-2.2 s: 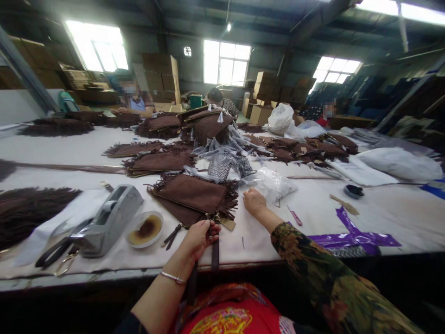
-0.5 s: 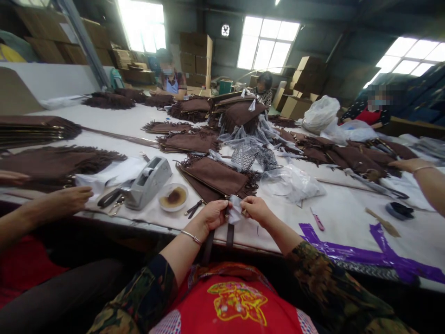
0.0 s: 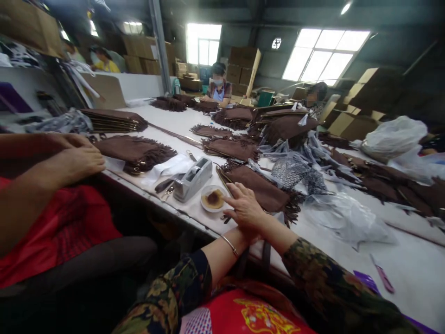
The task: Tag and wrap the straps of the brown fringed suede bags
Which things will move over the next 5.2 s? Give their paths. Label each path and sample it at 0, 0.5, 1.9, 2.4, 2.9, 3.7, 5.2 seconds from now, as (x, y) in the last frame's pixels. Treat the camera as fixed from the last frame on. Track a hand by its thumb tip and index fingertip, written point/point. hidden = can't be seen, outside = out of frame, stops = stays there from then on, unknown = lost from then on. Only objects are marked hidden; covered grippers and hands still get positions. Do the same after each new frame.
small clear plastic sleeve: hidden hidden (276, 239) (274, 236) (277, 237) (266, 229) (263, 213)
right hand: (227, 211)/(225, 199) (254, 196)/(255, 202) (278, 239)/(277, 246) (279, 236)/(279, 246) (279, 229)/(279, 236) (270, 226)/(273, 233) (268, 212)/(264, 211)

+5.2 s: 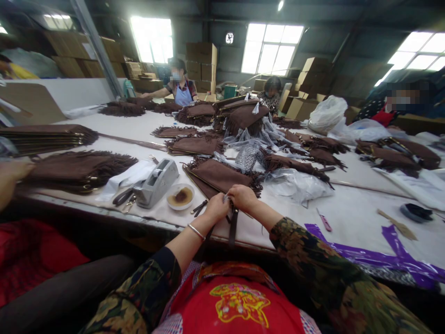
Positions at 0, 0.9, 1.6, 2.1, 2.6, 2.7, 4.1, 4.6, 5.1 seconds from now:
dark brown wrist strap with clasp: (233, 228) (232, 232) (231, 234) (230, 234) (229, 237) (228, 237) hidden hidden (221, 238)
small clear plastic sleeve: (226, 199) hidden hidden hidden hidden hidden hidden hidden (221, 211)
left hand: (229, 200)/(228, 202) (229, 201)/(230, 208) (228, 206)/(230, 210) (230, 207)/(230, 212) (229, 206)/(228, 208) (229, 207)/(227, 209) unknown
right hand: (230, 196)/(227, 197) (231, 202)/(232, 203) (229, 204)/(229, 208) (230, 204)/(232, 207) (232, 208)/(227, 207) (235, 212)/(227, 207) (124, 194)/(126, 197) (124, 212)/(124, 212) (222, 201)/(227, 205)

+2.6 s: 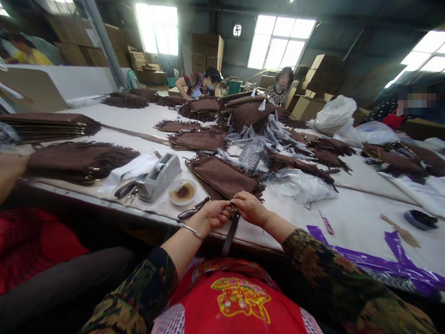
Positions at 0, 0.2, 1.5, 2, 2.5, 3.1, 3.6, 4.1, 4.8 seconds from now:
right hand: (235, 206)/(230, 205) (237, 210)/(229, 205) (126, 188)/(128, 190) (125, 205)/(126, 205) (225, 199)/(229, 203) (231, 207)/(235, 213) (231, 210)/(234, 212) (231, 213)/(236, 215) (237, 211)/(236, 214)

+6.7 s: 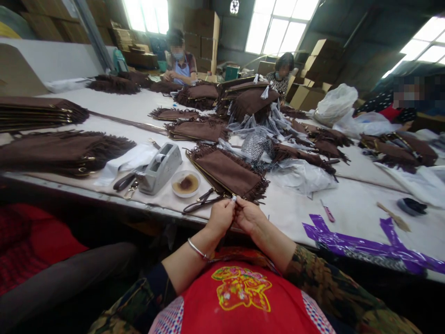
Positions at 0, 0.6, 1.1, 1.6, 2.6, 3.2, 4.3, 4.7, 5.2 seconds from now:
brown fringed suede bag: (229, 172) (230, 171) (233, 167) (238, 170) (242, 170) (243, 170) (243, 171) (242, 170) (248, 171)
dark brown wrist strap with clasp: (232, 225) (243, 221) (252, 218) (267, 212) (268, 232) (287, 227) (297, 225) (301, 225) (296, 214)
small clear plastic sleeve: (234, 199) (231, 211) (245, 196) (242, 200) stops
brown paper hang tag: hidden hidden hidden (273, 203) (271, 203) (266, 209) (256, 220) hidden hidden
left hand: (235, 201)/(236, 210) (235, 203)/(235, 209) (259, 225)/(252, 217) (276, 237)/(276, 237) (276, 210)/(276, 211) (298, 226)/(295, 231) (295, 223)/(301, 243) (281, 226)/(277, 228) (291, 219)/(289, 215)

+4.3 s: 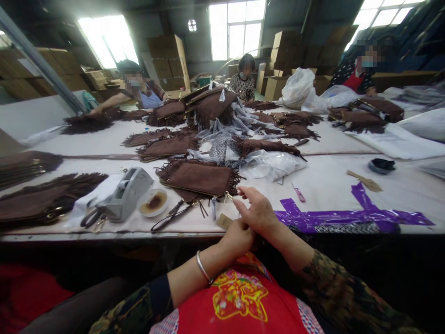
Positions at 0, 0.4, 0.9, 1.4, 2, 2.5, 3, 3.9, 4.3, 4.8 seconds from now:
brown fringed suede bag: (199, 178) (200, 178) (199, 178) (197, 177) (197, 177) (195, 177) (188, 177) (193, 176) stops
dark brown wrist strap with clasp: (253, 219) (256, 217) (244, 209) (240, 209) (224, 231) (220, 232) (214, 236) (216, 220) stops
brown paper hang tag: (224, 222) hidden hidden hidden (240, 194) stops
left hand: (250, 216)/(260, 236) (240, 223)/(239, 226) (247, 214)/(243, 210) unknown
right hand: (235, 201)/(236, 190) (248, 206)/(248, 201) (250, 211)/(245, 205) (244, 214)/(241, 208) (229, 258)/(223, 253) (220, 245)/(220, 253) (209, 202)/(211, 210) (232, 158)/(230, 157) (234, 158)/(234, 159) (230, 156)/(232, 159)

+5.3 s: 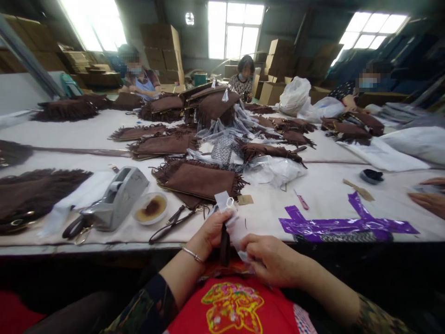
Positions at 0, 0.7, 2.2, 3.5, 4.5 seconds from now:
dark brown wrist strap with clasp: (225, 243) (226, 251) (246, 212) (249, 230) (252, 240)
long clear plastic sleeve: (235, 227) (243, 249) (258, 251) (266, 267) (259, 250)
left hand: (234, 212)/(237, 214) (242, 224)/(241, 216) (246, 210)/(243, 204) (235, 202)/(238, 202) (238, 215)/(236, 213)
right hand: (252, 263)/(250, 268) (235, 214)/(237, 221) (256, 234)/(256, 238) (257, 245)/(258, 250) (234, 205)/(226, 202)

